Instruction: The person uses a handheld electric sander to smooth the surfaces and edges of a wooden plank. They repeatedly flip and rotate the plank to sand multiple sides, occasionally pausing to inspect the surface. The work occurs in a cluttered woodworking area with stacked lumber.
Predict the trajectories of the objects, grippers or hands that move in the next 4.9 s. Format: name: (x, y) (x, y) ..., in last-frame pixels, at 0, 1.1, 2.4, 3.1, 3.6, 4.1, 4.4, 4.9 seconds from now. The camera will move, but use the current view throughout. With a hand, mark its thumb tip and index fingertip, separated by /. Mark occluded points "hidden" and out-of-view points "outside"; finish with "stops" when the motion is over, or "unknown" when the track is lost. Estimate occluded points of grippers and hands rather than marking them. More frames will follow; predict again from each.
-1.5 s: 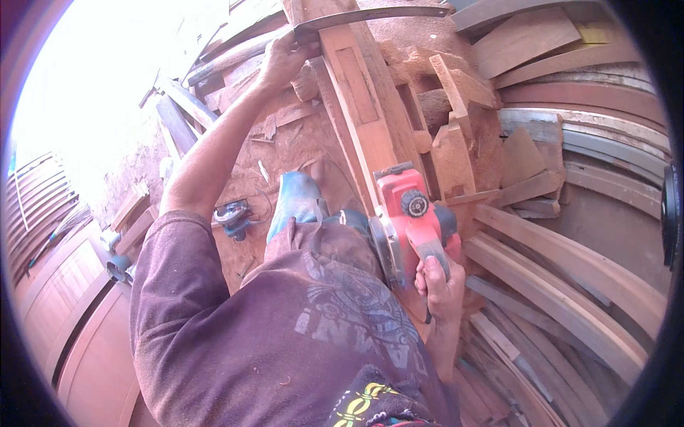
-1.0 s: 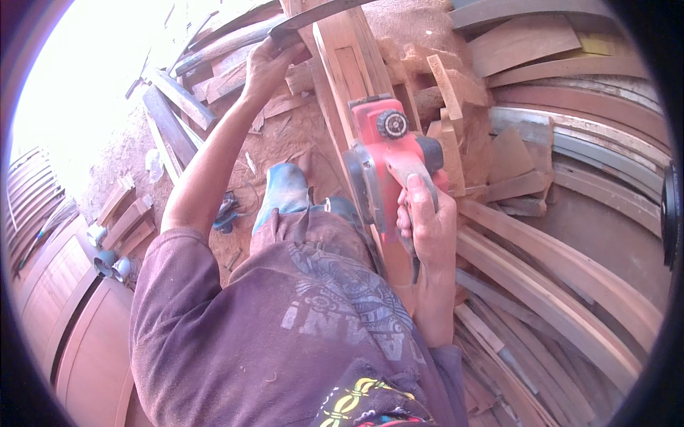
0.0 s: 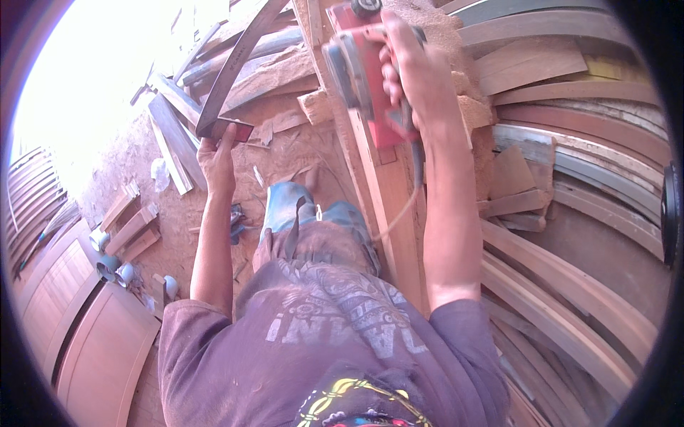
red electric hand planer: (374, 69) (414, 236) (439, 227) (424, 328) stops
metal try square: (228, 77) (369, 40) (257, 194) (375, 234) (315, 246) (348, 239) (351, 241) (345, 263)
wooden plank with mortise: (389, 176) (389, 176) (389, 176) (407, 282) (370, 274) (390, 263) (396, 272) (398, 307)
left hand: (232, 126)/(225, 117) (332, 64)/(333, 49) (251, 182)/(248, 181) (411, 264)/(387, 244) (337, 255)/(330, 242) (365, 246)/(358, 231) (368, 248)/(365, 239) (363, 274)/(363, 261)
right hand: (391, 15)/(371, 41) (432, 267)/(416, 269) (494, 236)/(454, 215) (432, 331)/(420, 329) (428, 327)/(418, 327) (429, 328)/(418, 326) (428, 328)/(417, 326) (433, 326)/(434, 322)

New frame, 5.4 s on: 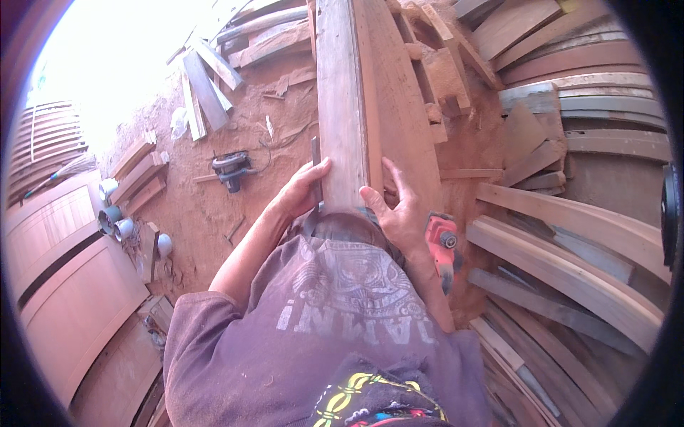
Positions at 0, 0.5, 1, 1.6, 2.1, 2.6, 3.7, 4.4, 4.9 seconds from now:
metal try square: (315, 155) (315, 155) (315, 139) (325, 135) (307, 143) (290, 134) (369, 128) (337, 162) (328, 157)
wooden plank with mortise: (344, 105) (343, 106) (361, 103) (363, 85) (338, 77) (323, 70) (389, 78) (390, 93) (390, 93)
left hand: (326, 159)/(344, 163) (323, 166)/(338, 164) (351, 178)/(342, 162) (368, 171)/(347, 160) (321, 153)/(331, 155) (297, 138)/(321, 141) (378, 186)/(372, 163) (263, 176)/(286, 162) (257, 164)/(277, 153)
right hand: (365, 189)/(383, 160) (377, 187)/(385, 163) (398, 172)/(384, 166) (394, 168)/(377, 170) (346, 198)/(374, 149) (327, 194)/(332, 142) (380, 185)/(401, 168) (418, 140)/(414, 136) (405, 148)/(405, 144)

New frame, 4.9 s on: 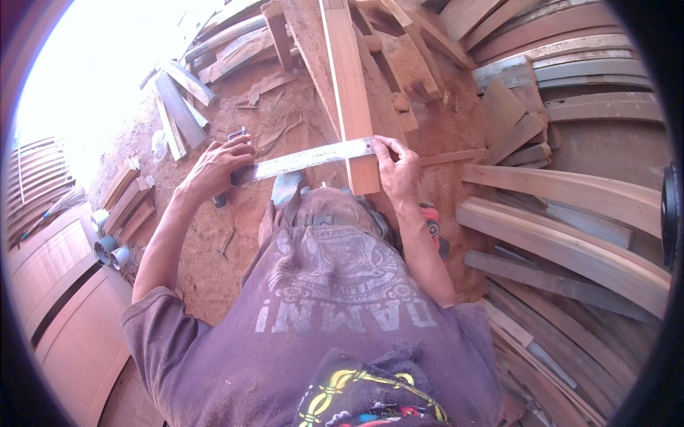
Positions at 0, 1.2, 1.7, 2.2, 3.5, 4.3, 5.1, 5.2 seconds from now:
metal try square: (299, 161) (280, 127) (299, 130) (286, 139) (282, 156) (316, 145) (288, 106) (291, 106)
wooden plank with mortise: (351, 91) (346, 67) (342, 67) (348, 67) (340, 72) (359, 65) (357, 93) (351, 94)
left hand: (233, 178)/(251, 164) (303, 185)/(290, 160) (327, 172)/(314, 161) (319, 174)/(310, 167) (304, 170)/(300, 170) (336, 166)/(329, 165) (257, 174)/(263, 154) (248, 172)/(257, 153)
right hand: (374, 141)/(375, 138) (349, 173)/(371, 142) (346, 175)/(377, 138) (349, 173)/(375, 141) (337, 177)/(368, 137) (357, 173)/(382, 146) (375, 169)/(394, 148) (381, 158)/(399, 139)

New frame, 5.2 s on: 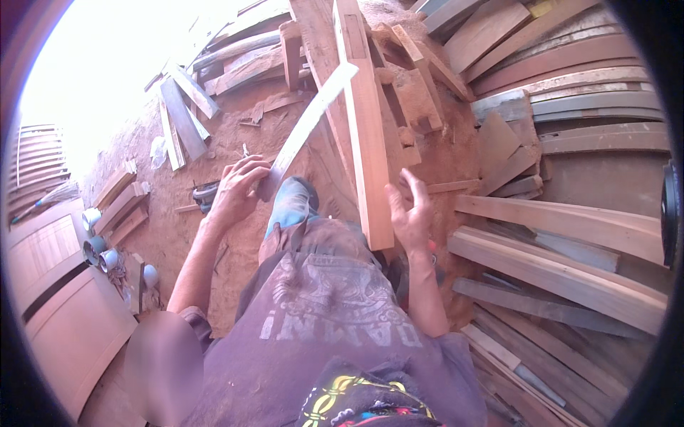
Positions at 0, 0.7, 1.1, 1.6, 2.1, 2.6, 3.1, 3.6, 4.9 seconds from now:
red electric hand planer: (433, 256) (433, 256) (433, 256) (433, 256) (433, 256) (433, 256) (433, 256) (433, 256) (410, 254)
metal try square: (305, 128) (295, 85) (297, 84) (295, 82) (295, 81) (299, 90) (275, 102) (315, 122) (311, 127)
wooden plank with mortise: (366, 123) (366, 123) (366, 123) (366, 123) (366, 123) (366, 123) (358, 120) (330, 92) (329, 89)
left hand: (256, 190)/(268, 172) (216, 105)/(244, 96) (222, 101)/(246, 93) (218, 98)/(243, 91) (217, 96)/(239, 92) (220, 98)/(248, 90) (288, 134)/(277, 130) (340, 129)/(327, 136) (333, 131)/(325, 139)
right hand: (389, 187)/(406, 170) (366, 71)/(367, 69) (366, 76)/(369, 71) (364, 75)/(367, 69) (363, 75)/(365, 69) (371, 78)/(375, 73) (359, 217)/(381, 191) (337, 173)/(364, 143) (421, 273)/(415, 274)

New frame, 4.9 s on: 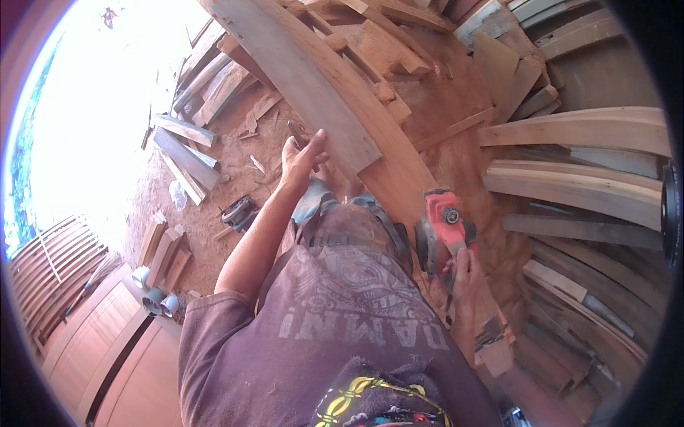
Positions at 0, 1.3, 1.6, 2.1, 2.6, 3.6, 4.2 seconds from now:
red electric hand planer: (445, 230) (312, 117) (273, 85) (239, 55) (222, 38) (360, 201) (265, 121)
metal try square: (296, 135) (301, 137) (308, 140) (311, 140) (314, 136) (288, 170) (250, 197)
wooden plank with mortise: (301, 85) (298, 78) (289, 72) (278, 66) (292, 83) (269, 59) (269, 59)
left hand: (320, 130)/(317, 139) (319, 134)/(319, 141) (324, 139)/(325, 145) (330, 140)/(326, 149) (335, 145)/(328, 148) (303, 164)/(304, 170) (263, 188)/(262, 193)
right hand: (461, 248)/(456, 247) (375, 130)/(371, 155) (350, 95)/(357, 123) (324, 61)/(332, 90) (282, 19)/(285, 42) (406, 209)/(410, 227) (353, 114)/(357, 139)

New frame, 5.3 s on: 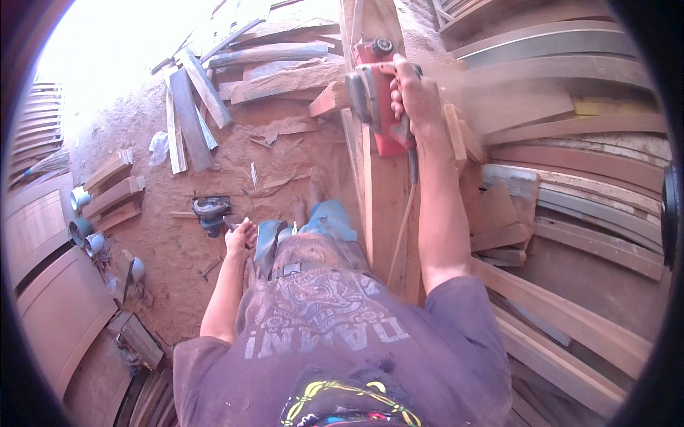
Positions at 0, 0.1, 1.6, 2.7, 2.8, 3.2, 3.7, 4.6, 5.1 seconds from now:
red electric hand planer: (383, 94) (380, 82) (404, 221) (409, 64) (402, 108) (390, 253) (392, 141) (401, 206) (398, 302)
metal try square: (231, 224) (230, 225) (337, 158) (317, 170) (282, 169) (228, 217) (241, 218) (228, 231) (249, 180)
left hand: (246, 219)/(243, 223) (246, 219)/(243, 224) (355, 176)/(344, 168) (334, 186)/(324, 178) (301, 185)/(294, 181) (237, 219)/(232, 221) (253, 220)/(250, 223) (231, 217)/(230, 217) (255, 190)/(254, 188)
right hand: (398, 59)/(384, 75) (394, 42)/(381, 59) (425, 222)/(412, 240) (435, 38)/(409, 46) (436, 95)/(409, 106) (410, 269)/(398, 283) (416, 124)/(398, 132) (425, 213)/(402, 216) (410, 316)/(399, 328)

